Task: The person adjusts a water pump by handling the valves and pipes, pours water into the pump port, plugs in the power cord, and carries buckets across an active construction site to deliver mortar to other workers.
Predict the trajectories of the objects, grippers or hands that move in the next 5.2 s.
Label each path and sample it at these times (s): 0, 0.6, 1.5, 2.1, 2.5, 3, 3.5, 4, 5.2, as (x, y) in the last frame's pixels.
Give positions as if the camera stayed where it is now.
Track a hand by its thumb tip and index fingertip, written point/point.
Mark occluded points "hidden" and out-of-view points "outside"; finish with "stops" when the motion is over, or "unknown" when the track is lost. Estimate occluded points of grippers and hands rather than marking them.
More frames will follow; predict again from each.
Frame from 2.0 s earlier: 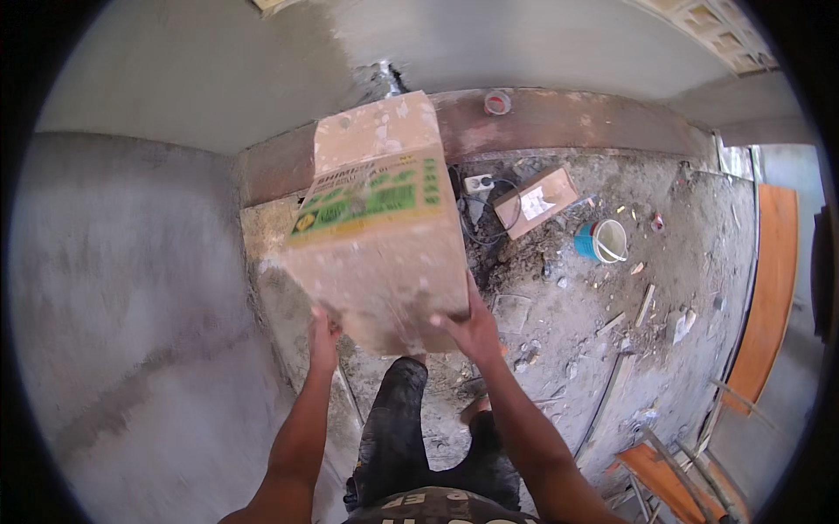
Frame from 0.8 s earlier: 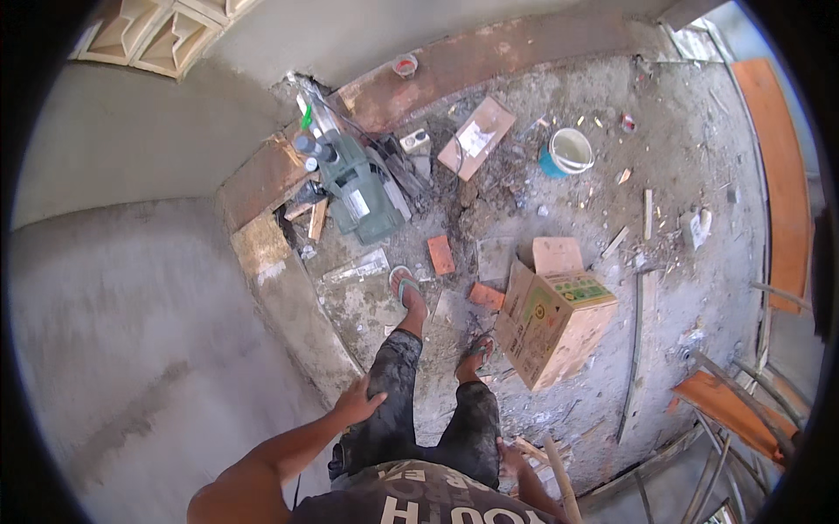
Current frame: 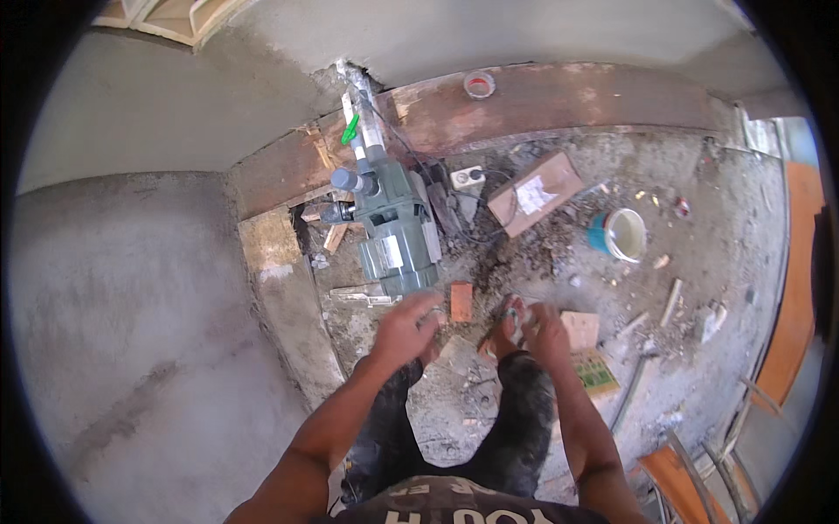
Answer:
black power plug with cord: (476, 174) (476, 174) (476, 174) (469, 179) (465, 181) (467, 181) (467, 183) (468, 183) (540, 187)
left hand: (437, 320)/(434, 301) (344, 144)/(345, 124) (337, 76)/(345, 54) (463, 194)/(464, 176) (465, 188)/(463, 179) (469, 190)/(462, 176) (468, 192)/(463, 179) (468, 188)/(460, 176) (360, 173)/(355, 148)
right hand: (524, 320)/(533, 310) (506, 246)/(510, 242) (500, 185)/(506, 184) (476, 181)/(478, 177) (475, 193)/(478, 180) (474, 193)/(476, 178) (475, 192)/(476, 178) (473, 186)/(474, 175) (428, 258)/(421, 242)

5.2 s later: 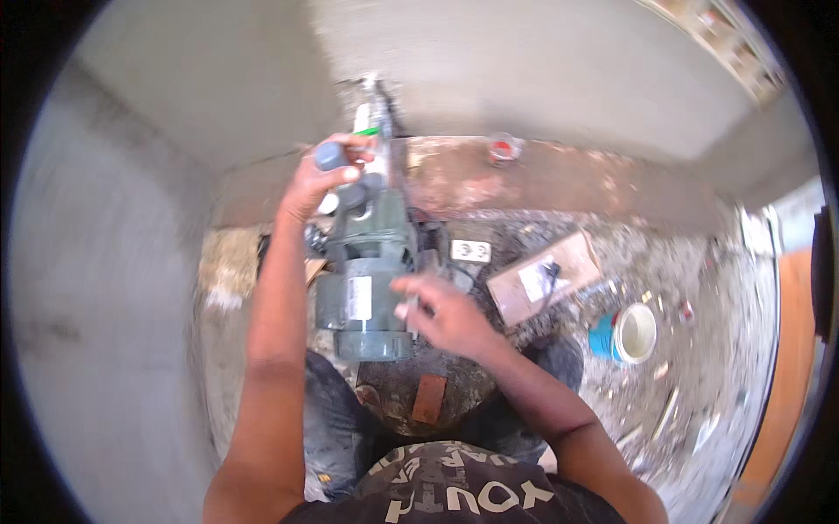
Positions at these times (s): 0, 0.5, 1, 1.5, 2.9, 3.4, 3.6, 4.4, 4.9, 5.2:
blue and white plastic bucket: (624, 334) (624, 334) (620, 332) (624, 332) (619, 329) (621, 330) (620, 330) (624, 329) (624, 329) (634, 317)
short grey capped PVC pipe: (336, 165) (331, 170) (324, 179) (334, 178) (323, 180) (320, 179) (324, 181) (308, 178) (322, 174) (333, 178)
left hand: (352, 166)/(356, 142) (340, 145)/(337, 156) (333, 160)/(320, 134) (344, 172)/(319, 155) (350, 204)/(328, 179) (341, 196)/(320, 172) (353, 202)/(329, 177) (339, 193)/(312, 174) (361, 185)/(323, 169) (357, 200)/(339, 173)
right hand: (409, 310)/(405, 285) (633, 363)/(628, 367) (616, 344)/(617, 340) (622, 341)/(623, 338) (616, 341)/(615, 337) (616, 341)/(616, 336) (615, 341)/(615, 337) (609, 356)/(617, 350) (618, 357)/(626, 348) (634, 351)/(641, 343)

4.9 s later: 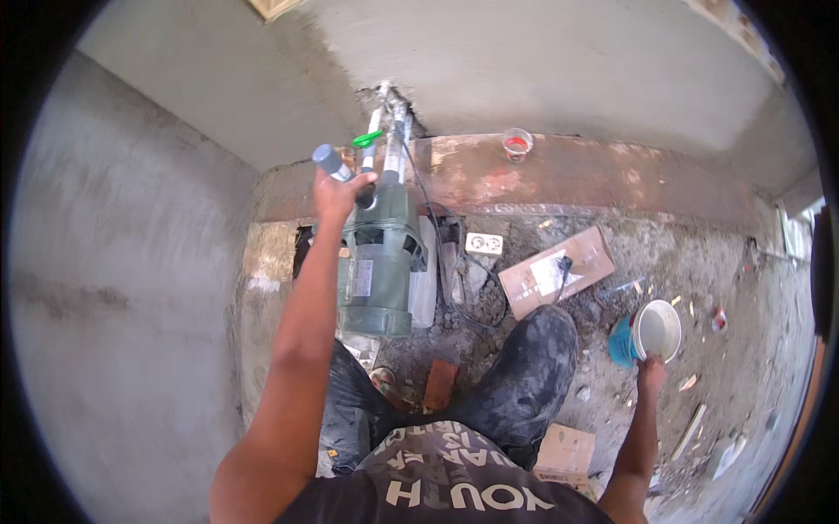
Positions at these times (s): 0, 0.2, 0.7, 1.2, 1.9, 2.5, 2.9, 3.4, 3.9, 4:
white two-socket power strip with cable: (484, 244) (484, 244) (484, 244) (494, 243) (555, 202) (528, 222) (541, 213) (642, 165) stops
blue and white plastic bucket: (646, 334) (651, 318) (561, 224) (581, 255) (633, 389) (609, 399) (611, 402) (606, 398) (617, 398) (617, 391)
left hand: (371, 177)/(341, 164) (363, 189)/(352, 167) (367, 191)/(347, 163) (489, 251)/(487, 229) (582, 172)/(565, 151) (500, 250)/(492, 242) (546, 231)/(545, 232) (624, 184)/(621, 177) (454, 287)/(441, 259) (350, 204)/(311, 170)
right hand: (639, 363)/(648, 354) (649, 356)/(657, 347) (598, 270)/(597, 261) (608, 307)/(608, 301) (623, 423)/(633, 417) (595, 433)/(606, 429) (593, 430)/(603, 429) (587, 427)/(595, 424) (594, 423)/(604, 416) (596, 419)/(607, 410)

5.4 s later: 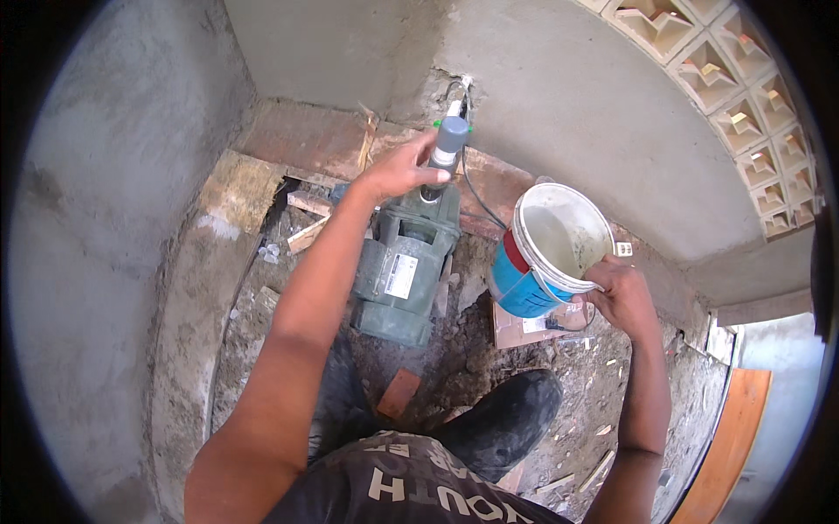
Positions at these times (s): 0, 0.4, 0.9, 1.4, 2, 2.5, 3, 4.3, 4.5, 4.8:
blue and white plastic bucket: (551, 249) (550, 251) (549, 245) (548, 252) (547, 244) (534, 247) (532, 232) (501, 197) stops
short grey capped PVC pipe: (447, 147) (448, 147) (447, 147) (449, 147) (449, 147) (451, 148) (435, 233) (467, 258) stops
left hand: (454, 179)/(448, 148) (464, 182)/(460, 134) (453, 189)/(444, 146) (455, 188)/(449, 145) (457, 184)/(441, 139) (457, 185)/(454, 139) (461, 248)/(457, 229) (489, 257)/(491, 248) (489, 255)/(493, 249) (491, 256)/(498, 254)
right hand: (586, 294)/(590, 282) (580, 298)/(583, 278) (579, 292)/(582, 274) (576, 296)/(579, 278) (576, 291)/(578, 271) (564, 289)/(567, 271) (576, 269)/(573, 255) (559, 214)/(540, 199) stops

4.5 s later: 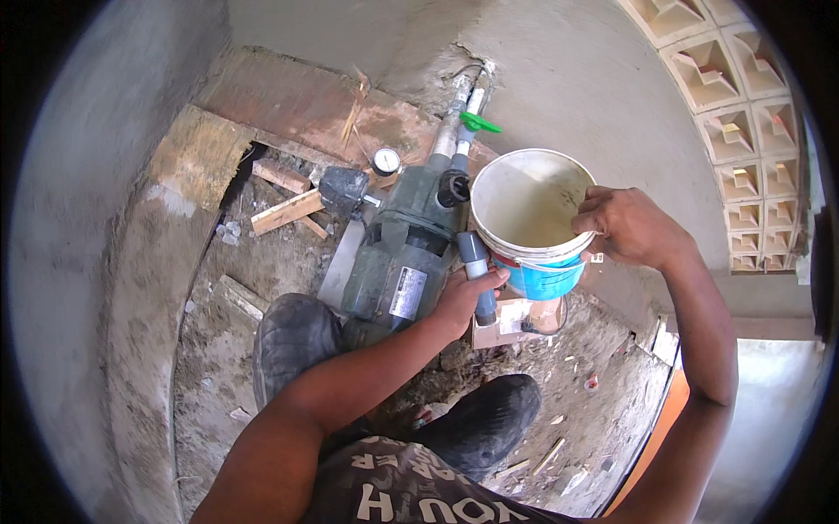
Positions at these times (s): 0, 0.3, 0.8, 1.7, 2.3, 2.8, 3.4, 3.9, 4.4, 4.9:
left hand: (502, 273)/(500, 262) (504, 274)/(504, 268) (505, 274)/(506, 266) (507, 275)/(507, 265) (509, 276)/(509, 268) stops

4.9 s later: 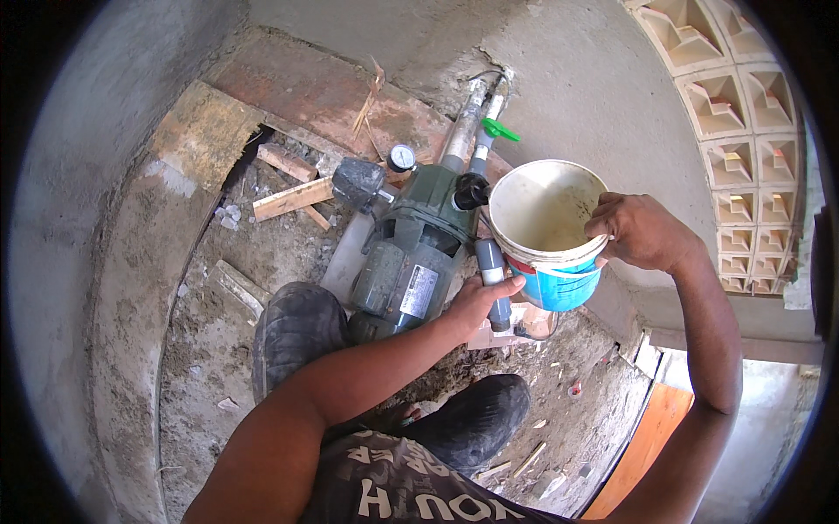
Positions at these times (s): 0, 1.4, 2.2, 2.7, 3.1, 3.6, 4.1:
blue and white plastic bucket: (549, 232) (549, 231) (550, 230) (548, 229) (586, 262) (580, 375) (513, 425)
short grey capped PVC pipe: (493, 280) (494, 281) (495, 281) (493, 281) (487, 260) (482, 137) (491, 149)
left hand: (520, 280)/(519, 277) (520, 283)/(518, 276) (520, 283)/(519, 272) (518, 282)/(518, 272) (515, 276)/(496, 268) (491, 168)/(491, 143) (494, 185)/(497, 154)
right hand: (607, 259)/(590, 238) (607, 259)/(594, 236) (611, 256)/(590, 232) (609, 256)/(589, 233) (605, 307)/(610, 294) (568, 402)/(576, 397) (497, 431)/(505, 434)

